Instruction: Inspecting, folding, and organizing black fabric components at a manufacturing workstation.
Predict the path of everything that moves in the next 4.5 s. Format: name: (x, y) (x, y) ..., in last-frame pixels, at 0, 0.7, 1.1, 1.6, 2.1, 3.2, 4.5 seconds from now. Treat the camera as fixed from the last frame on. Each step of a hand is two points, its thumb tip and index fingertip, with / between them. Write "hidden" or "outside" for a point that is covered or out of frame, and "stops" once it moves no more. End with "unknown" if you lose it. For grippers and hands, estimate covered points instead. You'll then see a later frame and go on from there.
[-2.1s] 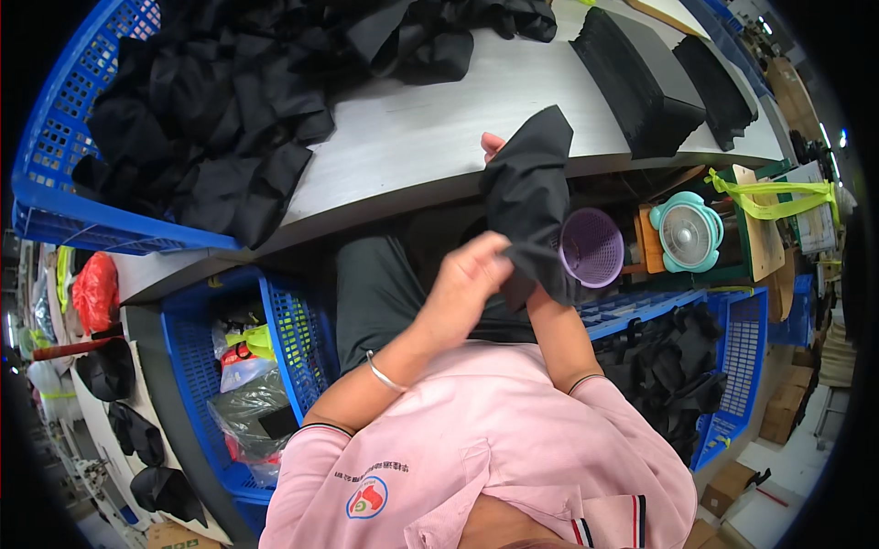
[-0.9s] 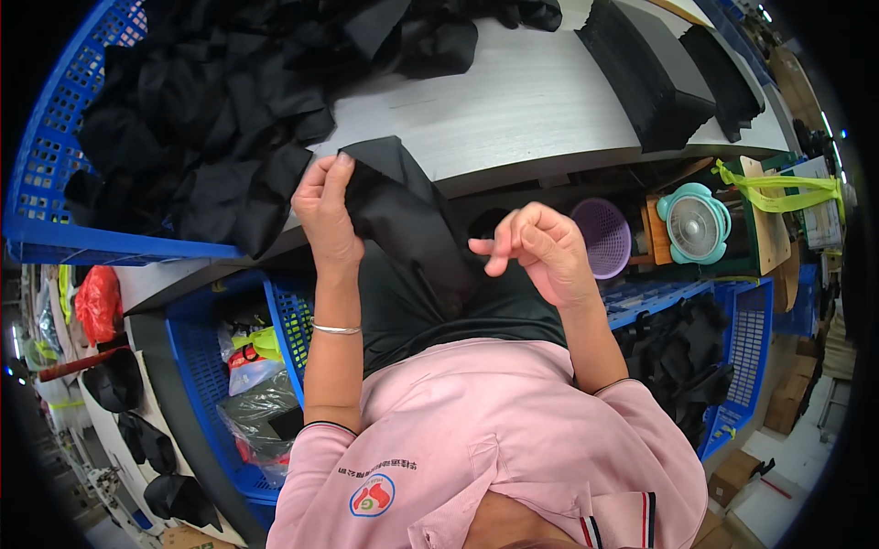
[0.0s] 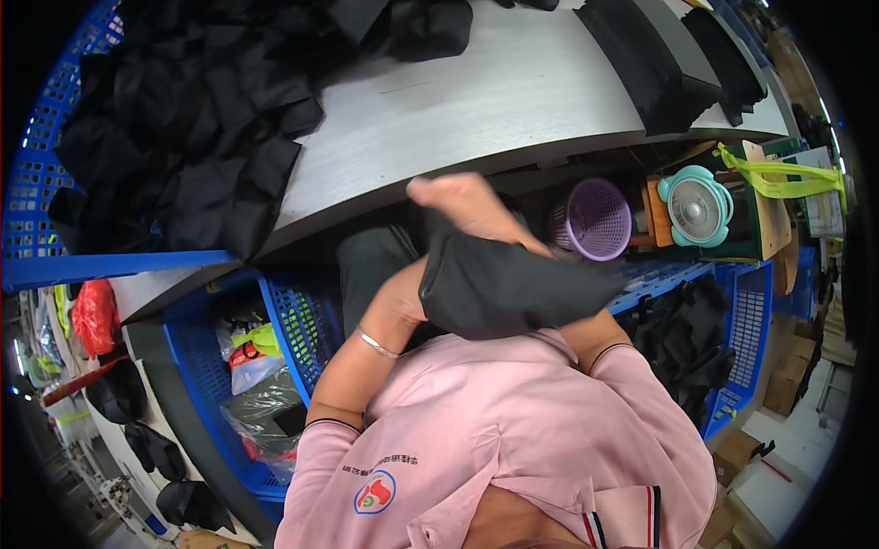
black fabric pouch with strap loop: (505, 288) (377, 260) (393, 319) (416, 299) (494, 297) (445, 285) (554, 63)
left hand: (483, 233)/(497, 228) (386, 147)/(385, 116) (439, 216)/(431, 180) (440, 251)/(437, 222) (442, 324)/(450, 305) (466, 296)/(458, 250) (515, 82)/(521, 79)
right hand: (419, 190)/(440, 217) (450, 254)/(446, 263) (449, 283)/(445, 274) (514, 258)/(502, 251) (581, 203)/(559, 194) (552, 246)/(560, 215) (523, 121)/(539, 110)

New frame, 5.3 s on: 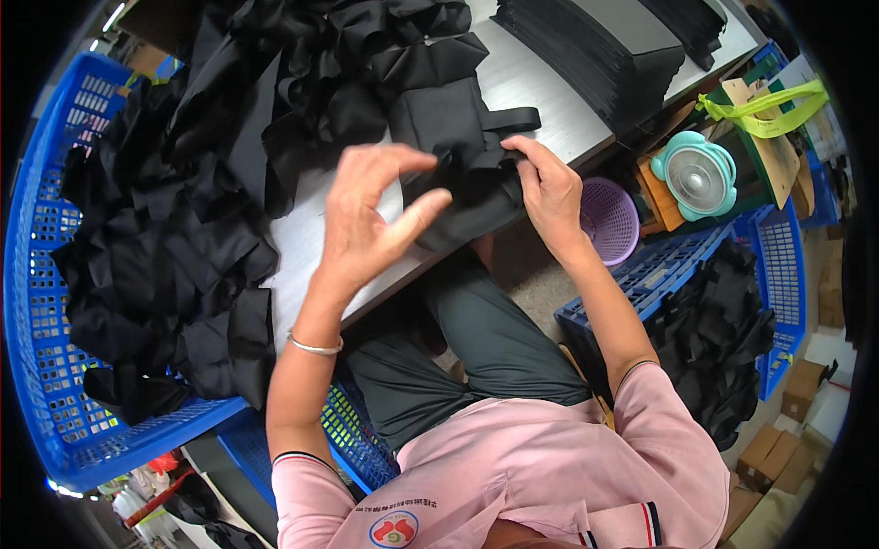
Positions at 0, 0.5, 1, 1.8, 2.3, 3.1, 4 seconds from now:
black fabric pouch with strap loop: (456, 148) (454, 145) (447, 146) (447, 146) (447, 146) (458, 148) (530, 206)
dark gray foam insert sheets: hidden hidden outside (364, 293) (469, 292) hidden hidden
left hand: (427, 192)/(421, 161) (276, 110)/(255, 76) (304, 116)/(292, 92) (381, 387)/(411, 245) (480, 320)/(473, 268) (484, 268)/(541, 211) (497, 301)/(463, 250)
right hand: (523, 159)/(512, 143) (521, 161)/(518, 138) (599, 15)/(607, 12) (481, 363)/(480, 354) (520, 352)/(524, 305) (535, 268)/(529, 227) (568, 217)/(545, 186)

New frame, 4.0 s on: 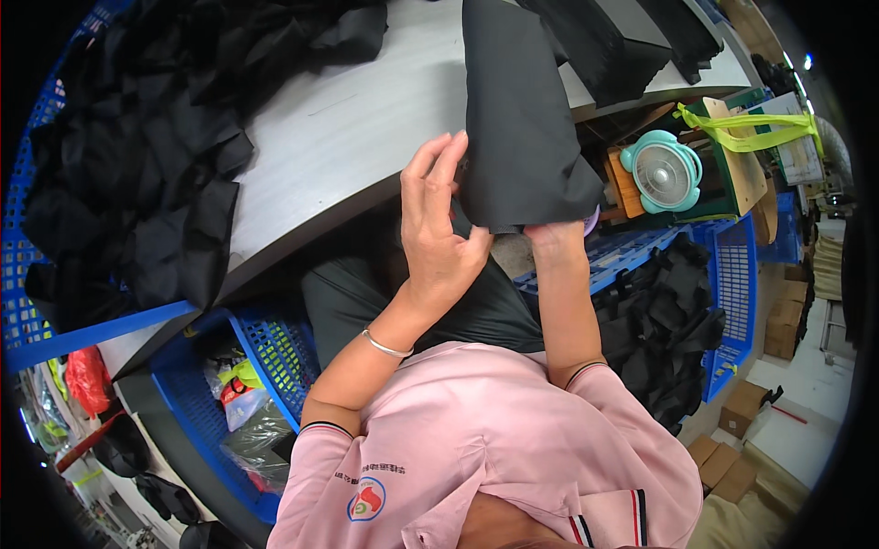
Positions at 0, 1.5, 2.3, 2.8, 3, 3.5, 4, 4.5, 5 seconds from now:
black fabric pouch with strap loop: (522, 124) (511, 113) (474, 93) (461, 87) (445, 98) (449, 96) (457, 110) (411, 193) (430, 235)
left hand: (479, 207)/(463, 137) (474, 233)/(472, 146) (441, 214)/(458, 206) (423, 201)/(413, 192) (390, 160)/(348, 136) (433, 143)/(447, 122) (417, 170)/(418, 133) (366, 198)/(376, 186) (405, 235)/(410, 224)
right hand: (553, 144)/(532, 122) (526, 150)/(494, 135) (443, 198)/(439, 177) (423, 162)/(427, 145) (407, 174)/(409, 156) (434, 182)/(432, 161) (436, 208)/(429, 191) (504, 207)/(506, 187) (466, 229)/(465, 217)

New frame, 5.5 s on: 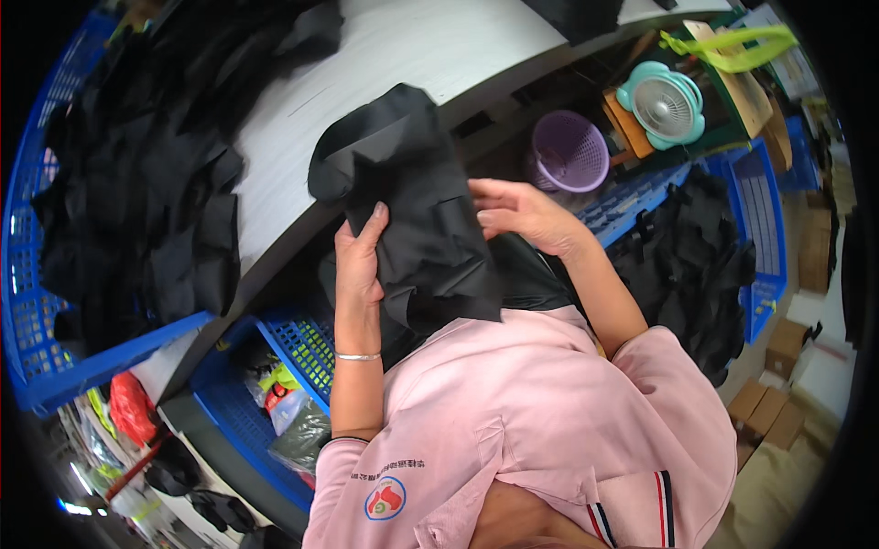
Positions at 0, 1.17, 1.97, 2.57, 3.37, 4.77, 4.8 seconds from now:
black fabric pouch with strap loop: (415, 206) (714, 219) hidden hidden hidden hidden hidden
black fabric pouch with strap loop: hidden hidden hidden hidden (203, 72) (425, 89) (439, 96)
left hand: (384, 207)/(388, 196) (466, 228)/(468, 214) (475, 223)/(477, 219) (468, 234)/(475, 224) (296, 229)/(299, 195) (489, 208)/(503, 174) (501, 219)/(516, 188)
right hand: (479, 214)/(457, 187) (728, 232)/(728, 237) (677, 231)/(693, 230) (541, 154)/(533, 126) (270, 89)/(254, 83) (386, 98)/(379, 81) (388, 97)/(382, 79)

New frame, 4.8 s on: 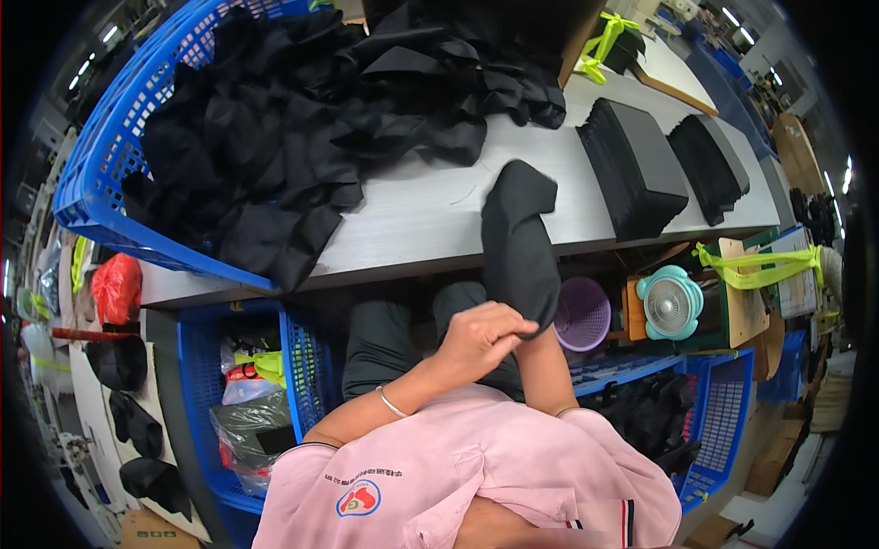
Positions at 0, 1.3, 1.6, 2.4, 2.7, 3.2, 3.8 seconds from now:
black fabric pouch with strap loop: (521, 247) (457, 273) (434, 327) (441, 266) (395, 296) (395, 310) (399, 307)
left hand: (517, 341)/(535, 327) (455, 252)/(450, 250) (394, 228)/(412, 241) (457, 317)/(468, 303) (439, 330)/(448, 313) (462, 314)/(469, 296) (433, 309)/(438, 290)
right hand: (487, 223)/(490, 209) (497, 247)/(495, 226) (479, 288)/(467, 284) (397, 315)/(393, 311) (396, 355)/(389, 348) (435, 269)/(446, 255) (449, 254)/(442, 254)

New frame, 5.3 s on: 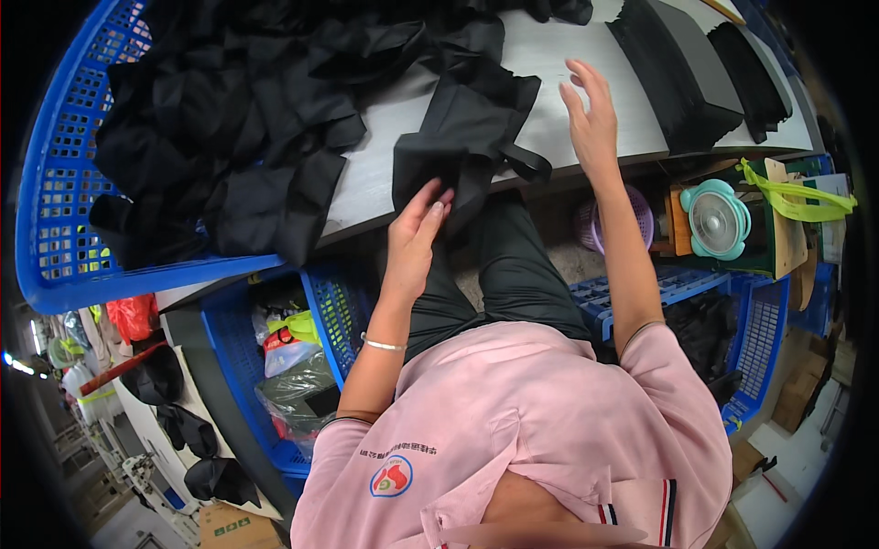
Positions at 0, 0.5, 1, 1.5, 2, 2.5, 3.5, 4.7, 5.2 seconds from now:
black fabric pouch with strap loop: (464, 135) (481, 133) (485, 126) (487, 141) (504, 154) (513, 150) (504, 139) stops
dark gray foam insert sheets: hidden hidden hidden hidden hidden hidden hidden (460, 195) (454, 247)
left hand: (436, 200)/(445, 187) (423, 159)/(443, 154) (489, 197)/(480, 185) (452, 191)/(457, 186) (506, 181)/(502, 135) (511, 188)/(511, 133) (500, 152)/(484, 100) (475, 267)/(512, 182) (474, 262)/(489, 219)
right hand: (564, 84)/(562, 72) (473, 199)/(485, 185) (471, 188)/(487, 177) (550, 191)/(559, 182) (553, 109)/(545, 84) (566, 87)/(569, 73) (539, 24)/(539, 22) (521, 300)/(526, 286) (529, 280)/(555, 255)

